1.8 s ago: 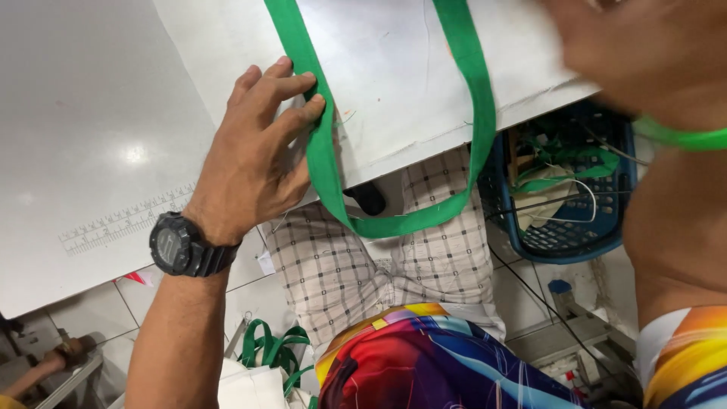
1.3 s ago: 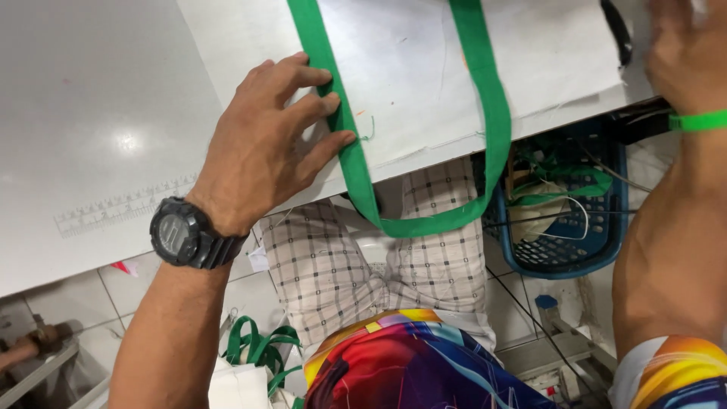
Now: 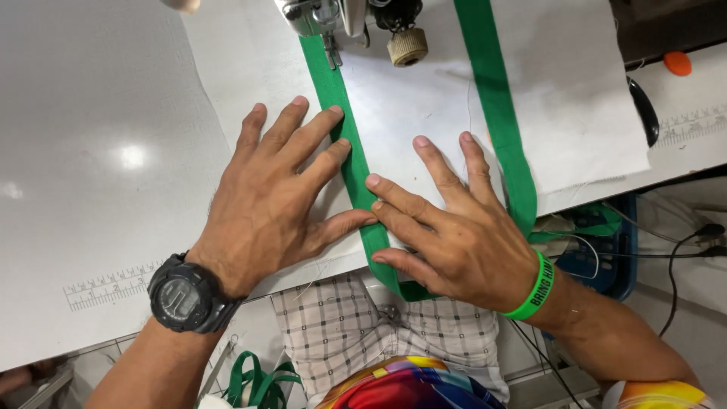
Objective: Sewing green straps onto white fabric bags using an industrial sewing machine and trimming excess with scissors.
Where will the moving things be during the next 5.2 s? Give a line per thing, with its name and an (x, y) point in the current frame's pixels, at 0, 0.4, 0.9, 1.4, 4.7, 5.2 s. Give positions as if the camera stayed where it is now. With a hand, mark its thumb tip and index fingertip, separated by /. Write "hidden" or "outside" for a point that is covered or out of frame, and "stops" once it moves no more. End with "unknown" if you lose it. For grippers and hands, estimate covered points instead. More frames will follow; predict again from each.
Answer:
white fabric panel with green strap: (409, 114) (409, 108) (386, 86) (401, 81) (350, 9) (161, 45)
left hand: (373, 218)/(343, 146) (366, 198)/(341, 124) (353, 154)/(328, 77) (350, 137)/(319, 65) (331, 73)/(314, 16) (318, 127)/(271, 80)
right hand: (371, 258)/(374, 205) (367, 237)/(371, 185) (355, 196)/(361, 149) (369, 211)/(374, 186) (604, 238)/(648, 139) (397, 127)/(386, 88)

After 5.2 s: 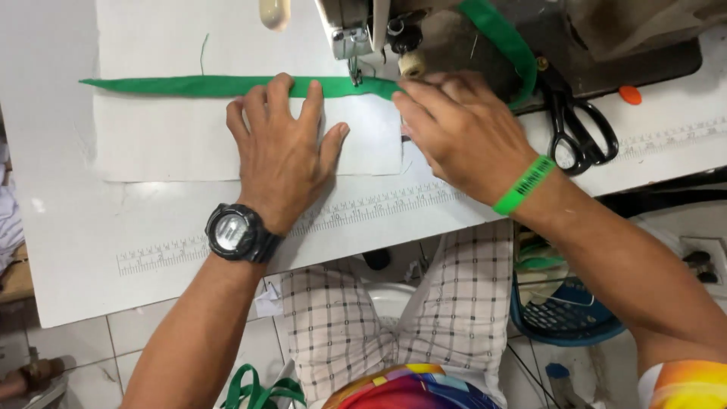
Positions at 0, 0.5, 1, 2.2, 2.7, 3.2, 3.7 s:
white fabric panel with green strap: (239, 57) (227, 70) (231, 71) (240, 79) (234, 69) (238, 75) (241, 71)
left hand: (343, 127)/(312, 88) (361, 140)/(338, 87) (369, 139)/(341, 77) (371, 139)/(351, 95) (370, 138)/(351, 91) (369, 131)/(349, 84) (368, 124)/(349, 78)
right hand: (406, 127)/(398, 96) (393, 66)/(394, 70) (390, 97)/(371, 76) (380, 101)/(368, 86) (380, 98)/(367, 80) (381, 97)/(367, 75) (378, 98)/(368, 67)

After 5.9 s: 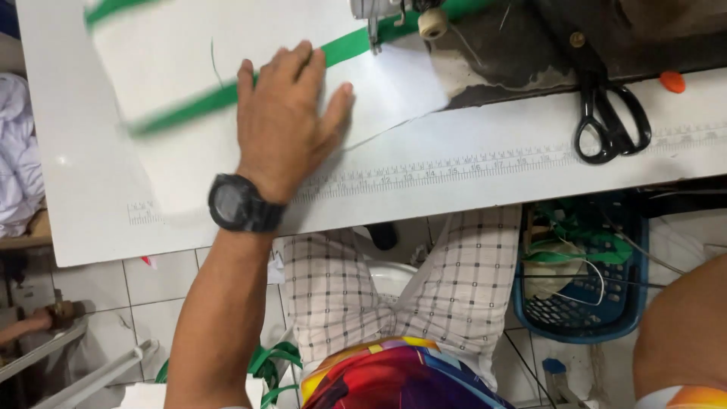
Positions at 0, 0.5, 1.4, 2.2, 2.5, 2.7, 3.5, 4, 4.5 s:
white fabric panel with green strap: (244, 51) (332, 187) (313, 180) (314, 135) (324, 158) (298, 131) (299, 93) (292, 76) (275, 59)
left hand: (349, 89)/(322, 55) (357, 153)/(354, 90) (371, 168)/(363, 86) (364, 106)/(338, 37) (361, 130)/(349, 93) (383, 202)/(372, 144) (381, 213)/(379, 148) (373, 171)/(369, 110) (365, 131)/(358, 68)
right hand: (630, 163)/(627, 162) (387, 209)/(379, 180) (386, 227)/(386, 204) (375, 171)/(378, 144) (421, 213)/(422, 186) (384, 219)/(385, 200) (390, 220)/(390, 202) (381, 187)/(385, 166) (373, 148)/(381, 124)

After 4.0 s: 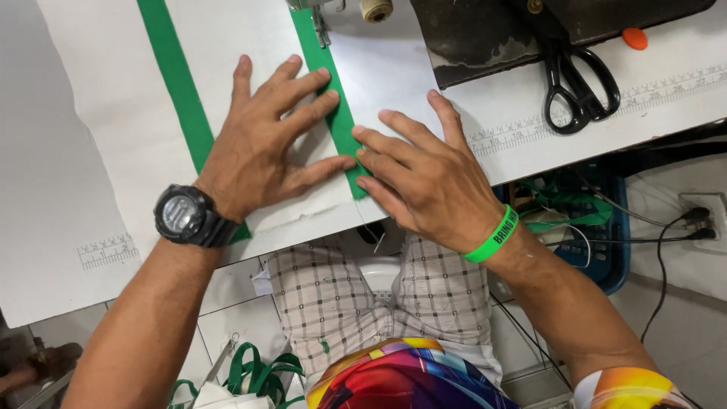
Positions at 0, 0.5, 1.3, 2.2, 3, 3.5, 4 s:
white fabric panel with green strap: (244, 68) (223, 51) (230, 59) (203, 19) outside outside (111, 37)
left hand: (348, 163)/(335, 97) (334, 120)/(316, 52) (337, 109)/(325, 88) (325, 72)/(305, 54) unknown
right hand: (359, 178)/(360, 156) (344, 138)/(350, 110) (359, 131)/(342, 106) (353, 97)/(349, 76) (354, 46)/(358, 39) (447, 246)/(474, 262) (416, 258)/(415, 235)

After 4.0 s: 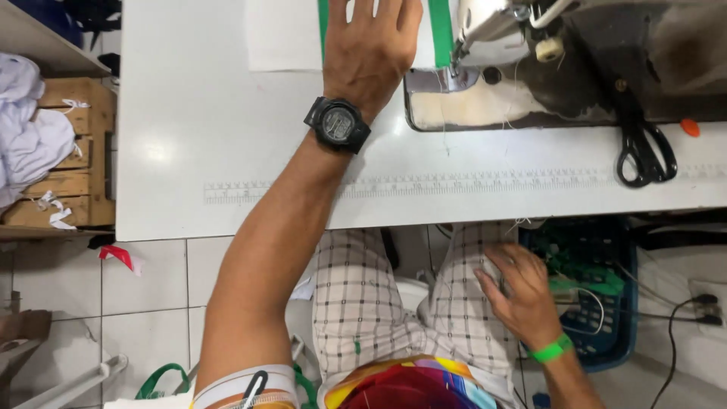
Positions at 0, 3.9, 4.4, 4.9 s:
left hand: outside/(399, 20) (85, 367)/(72, 364) outside outside
right hand: (480, 274)/(486, 252) (462, 278)/(462, 268) (415, 255)/(412, 250) (407, 251)/(403, 246)

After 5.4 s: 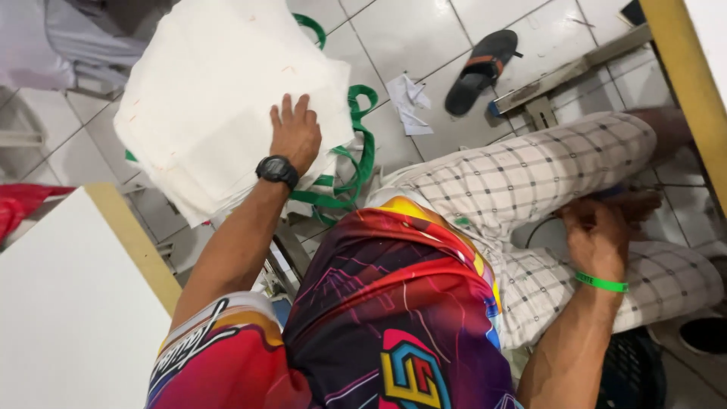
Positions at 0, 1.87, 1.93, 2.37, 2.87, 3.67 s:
plain white fabric panel: (227, 97) hidden hidden outside outside outside
right hand: (569, 210)/(575, 207) outside outside (644, 357)/(668, 307) unknown

